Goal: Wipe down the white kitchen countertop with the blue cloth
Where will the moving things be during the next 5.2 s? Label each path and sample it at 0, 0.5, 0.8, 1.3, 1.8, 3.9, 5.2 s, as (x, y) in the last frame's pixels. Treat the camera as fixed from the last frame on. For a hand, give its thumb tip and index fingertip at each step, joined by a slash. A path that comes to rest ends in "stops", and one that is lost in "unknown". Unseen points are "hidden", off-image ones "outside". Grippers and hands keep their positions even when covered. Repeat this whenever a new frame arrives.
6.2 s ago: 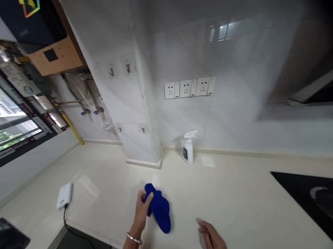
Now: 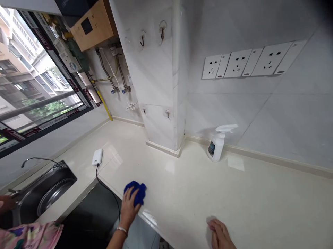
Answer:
blue cloth: (135, 193) (125, 181) (154, 211) outside outside (293, 230) (220, 218)
left hand: (136, 202)/(138, 189) (129, 185)/(126, 178) (151, 220)/(157, 208) outside outside unknown
right hand: (214, 231)/(208, 225) (217, 231)/(209, 224) (216, 229)/(208, 223) outside unknown

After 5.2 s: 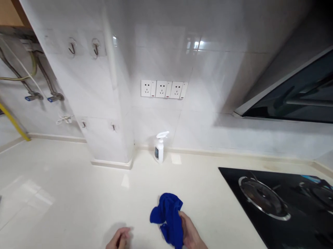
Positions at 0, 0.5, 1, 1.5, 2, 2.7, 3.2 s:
blue cloth: (169, 218) (164, 222) (161, 221) (160, 190) (151, 215) (148, 226) (147, 175)
right hand: (175, 209)/(170, 213) (164, 224)/(164, 230) unknown

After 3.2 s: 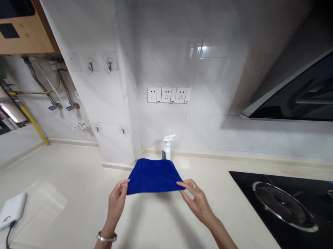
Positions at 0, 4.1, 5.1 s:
blue cloth: (155, 176) (151, 181) (234, 213)
left hand: (127, 185)/(128, 183) (122, 200)/(117, 192) (123, 200)/(117, 193)
right hand: (181, 192)/(175, 184) (140, 179)/(140, 170) (227, 218)/(222, 204)

